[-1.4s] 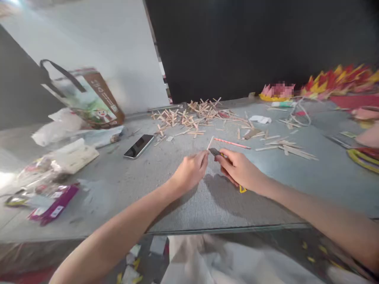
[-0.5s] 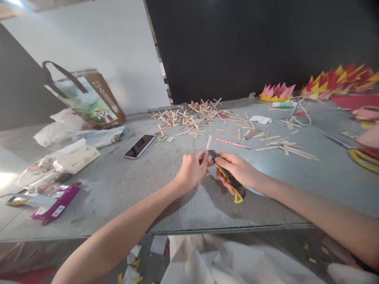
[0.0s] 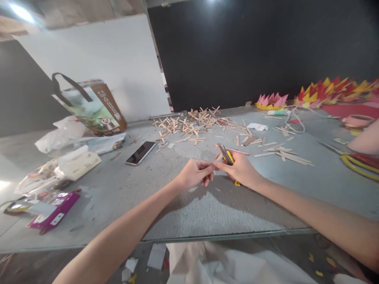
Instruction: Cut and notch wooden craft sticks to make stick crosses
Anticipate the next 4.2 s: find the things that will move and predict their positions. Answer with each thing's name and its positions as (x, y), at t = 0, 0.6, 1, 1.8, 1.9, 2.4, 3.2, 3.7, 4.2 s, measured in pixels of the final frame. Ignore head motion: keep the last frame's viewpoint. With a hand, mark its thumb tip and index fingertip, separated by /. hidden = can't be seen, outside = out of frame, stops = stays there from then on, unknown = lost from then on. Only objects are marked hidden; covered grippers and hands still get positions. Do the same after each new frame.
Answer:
yellow and black utility knife: (229, 160) (230, 159) (235, 155) (229, 161) (230, 161) (228, 162) (234, 156) (237, 153) (231, 157)
wooden craft stick: (213, 163) (215, 163) (216, 162) (207, 157) (208, 156) (205, 150) (217, 158) (217, 157) (210, 151)
left hand: (220, 167)/(214, 179) (219, 167)/(215, 178) (216, 166)/(216, 172) (218, 160)/(215, 169) (218, 160)/(215, 169) (209, 155)/(209, 158) (216, 164)/(218, 170) (214, 162)/(217, 168) (213, 158)/(212, 163)
right hand: (214, 163)/(218, 162) (216, 161)/(217, 154) (222, 154)/(224, 157) (217, 159)/(223, 167) (217, 159)/(222, 167) (220, 160)/(219, 164) (221, 151)/(231, 165) (222, 150)/(225, 156) (220, 155)/(222, 159)

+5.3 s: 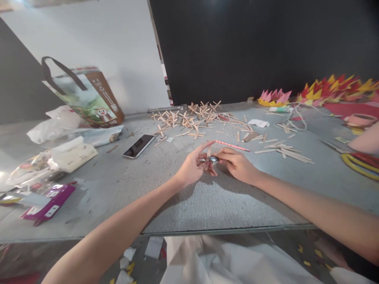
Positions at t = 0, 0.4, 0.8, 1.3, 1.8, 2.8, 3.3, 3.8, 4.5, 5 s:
left hand: (214, 164)/(214, 142) (214, 163)/(212, 151) (215, 164)/(216, 149) (215, 163)/(213, 150) (217, 161)/(210, 161) (218, 164)/(213, 165) stops

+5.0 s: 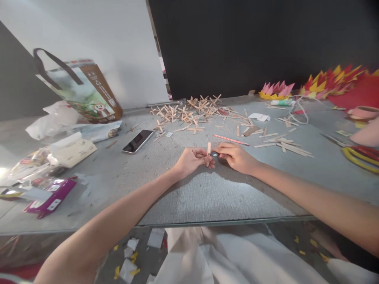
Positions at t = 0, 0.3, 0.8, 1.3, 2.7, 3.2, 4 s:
yellow and black utility knife: (223, 158) (222, 158) (223, 157) (222, 158) (229, 152) (227, 153) (224, 154)
left hand: (216, 158)/(210, 160) (216, 158)/(209, 160) (215, 158)/(209, 160) (217, 160)/(209, 163) (217, 152)/(214, 156) (221, 159)/(212, 150) (209, 155)/(208, 161)
right hand: (220, 153)/(209, 154) (220, 154)/(208, 154) (220, 153)/(209, 153) (220, 154)/(209, 155) (214, 153)/(215, 150) (215, 153)/(216, 158) (217, 156)/(215, 155)

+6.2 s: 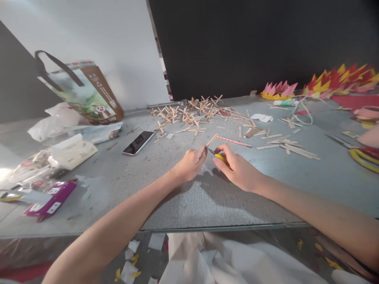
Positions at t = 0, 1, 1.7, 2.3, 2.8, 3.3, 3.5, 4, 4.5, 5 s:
yellow and black utility knife: (223, 159) (219, 155) (220, 156) (218, 156) (216, 158) (215, 158) (216, 157) (217, 157) (217, 154) (221, 156)
left hand: (206, 152)/(203, 159) (202, 153)/(203, 159) (202, 158)/(203, 162) (205, 153)/(204, 158) (204, 153)/(204, 156) (203, 153)/(203, 156) (203, 152)/(203, 155) (205, 154)/(204, 160) (201, 153)/(203, 155) (201, 147)/(203, 151)
right hand: (215, 159)/(217, 158) (218, 158)/(213, 155) (218, 157)/(210, 155) (218, 157)/(208, 151) (219, 160)/(210, 151) (218, 160)/(210, 149) (219, 160)/(210, 149) (219, 161)/(213, 155) (216, 157)/(210, 148) (218, 155)/(211, 145)

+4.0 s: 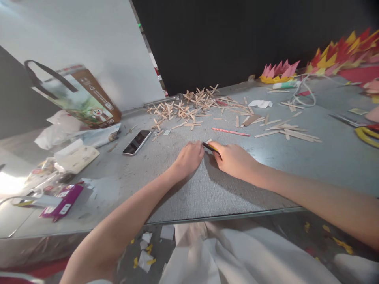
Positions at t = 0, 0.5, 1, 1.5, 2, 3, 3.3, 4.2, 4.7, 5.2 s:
wooden craft stick: (207, 143) (202, 135) (202, 131) (203, 131) (205, 133) stops
left hand: (202, 147)/(202, 153) (198, 147)/(200, 149) (196, 141)/(199, 145) (197, 141)/(199, 146) (199, 142)/(201, 148) (197, 145)/(200, 150) (199, 144)/(199, 154) (199, 143)/(200, 151) stops
right hand: (216, 153)/(209, 148) (212, 149)/(206, 141) (213, 148)/(205, 138) (210, 152)/(209, 153) (211, 149)/(216, 160) (211, 151)/(217, 155) (211, 151)/(218, 154) (211, 149)/(217, 157) (211, 150)/(217, 156) (213, 151)/(220, 154)

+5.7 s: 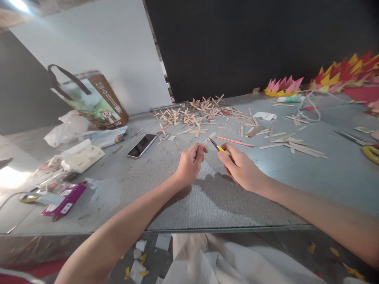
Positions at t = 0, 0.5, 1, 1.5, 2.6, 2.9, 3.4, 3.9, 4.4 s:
yellow and black utility knife: (223, 151) (220, 156) (219, 155) (219, 155) (219, 156) (218, 155) (219, 156) (216, 155) (222, 161)
wooden craft stick: (208, 140) (210, 140) (210, 142) (211, 144) (213, 151) (213, 151) (214, 151) (208, 139) (209, 139)
left hand: (203, 146)/(206, 154) (204, 149)/(206, 156) (204, 149)/(206, 155) (205, 154)/(205, 162) (207, 156)/(207, 161) (207, 155)/(206, 162) (207, 158)/(207, 162) (202, 147)/(204, 153) (202, 150)/(203, 157)
right hand: (218, 152)/(220, 159) (215, 157)/(222, 167) (216, 156)/(224, 168) (215, 155)/(224, 169) (220, 157)/(221, 167) (219, 157)/(218, 163) (221, 158)/(219, 164) (215, 160)/(210, 150) (218, 162)/(210, 153)

